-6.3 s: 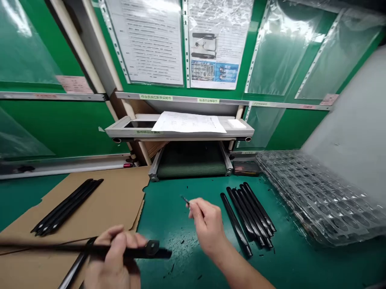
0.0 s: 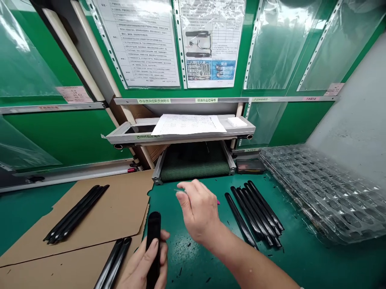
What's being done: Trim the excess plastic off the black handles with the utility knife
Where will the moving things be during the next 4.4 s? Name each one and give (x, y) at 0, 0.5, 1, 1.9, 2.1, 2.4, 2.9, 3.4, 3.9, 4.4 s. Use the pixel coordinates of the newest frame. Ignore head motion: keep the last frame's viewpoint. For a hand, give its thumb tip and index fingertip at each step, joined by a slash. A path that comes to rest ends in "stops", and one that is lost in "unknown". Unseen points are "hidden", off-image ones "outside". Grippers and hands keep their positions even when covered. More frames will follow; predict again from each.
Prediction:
pink-handled utility knife: (199, 197) (194, 217) (199, 212) (170, 280) (175, 273) (182, 276) (176, 268) (177, 260) (176, 213) (186, 200)
black plastic handle: hidden (155, 251) (145, 247) (126, 239) (123, 242) (125, 243) (129, 243) (135, 249) (140, 242) (146, 235)
right hand: (179, 194)/(177, 192) (175, 213)/(174, 212) (180, 213)/(175, 217) outside/(153, 275) (158, 286)/(159, 271) (161, 288)/outside (159, 284)/(165, 276) (155, 272)/(169, 269) (157, 214)/(168, 219) (185, 194)/(180, 206)

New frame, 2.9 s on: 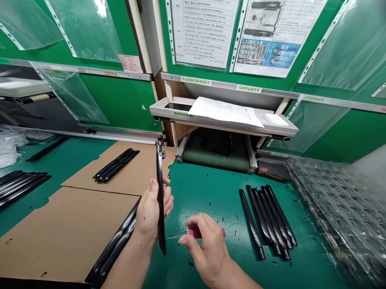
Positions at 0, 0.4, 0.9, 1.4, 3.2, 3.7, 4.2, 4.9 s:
pink-handled utility knife: (195, 233) (198, 227) (205, 187) (215, 179) (222, 180) (222, 201) (205, 232) (185, 251)
black plastic handle: (160, 198) (165, 204) (171, 200) (176, 196) hidden (164, 201) (91, 227) (149, 214)
right hand: (182, 239)/(184, 235) (180, 229)/(189, 231) (188, 182)/(197, 190) (216, 173)/(208, 182) (209, 178)/(208, 182) (209, 190)/(202, 192) (175, 243)/(183, 245) (156, 247)/(158, 241)

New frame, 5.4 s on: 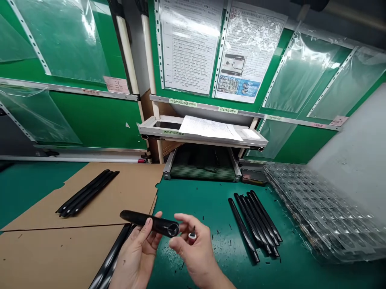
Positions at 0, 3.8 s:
left hand: (151, 221)/(151, 216) (226, 182)/(219, 180)

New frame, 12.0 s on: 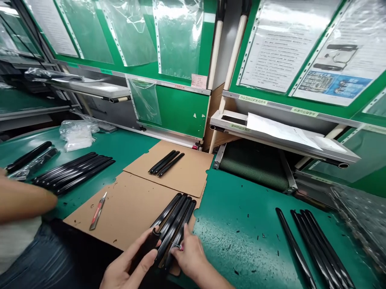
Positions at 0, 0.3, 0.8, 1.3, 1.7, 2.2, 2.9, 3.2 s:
pink-handled utility knife: (181, 247) (224, 235) (311, 252) (325, 239) (311, 242) (307, 226) (328, 251) (275, 254)
black plastic handle: hidden (177, 240) (267, 242) (270, 229) (265, 226) (270, 221) (292, 209) (248, 196)
right hand: (177, 254)/(183, 225) (210, 228)/(204, 235) (296, 235)/(278, 242) (319, 229)/(290, 221) (299, 238)/(287, 220) (300, 219)/(284, 206) (298, 229)/(298, 220) (270, 254)/(248, 244)

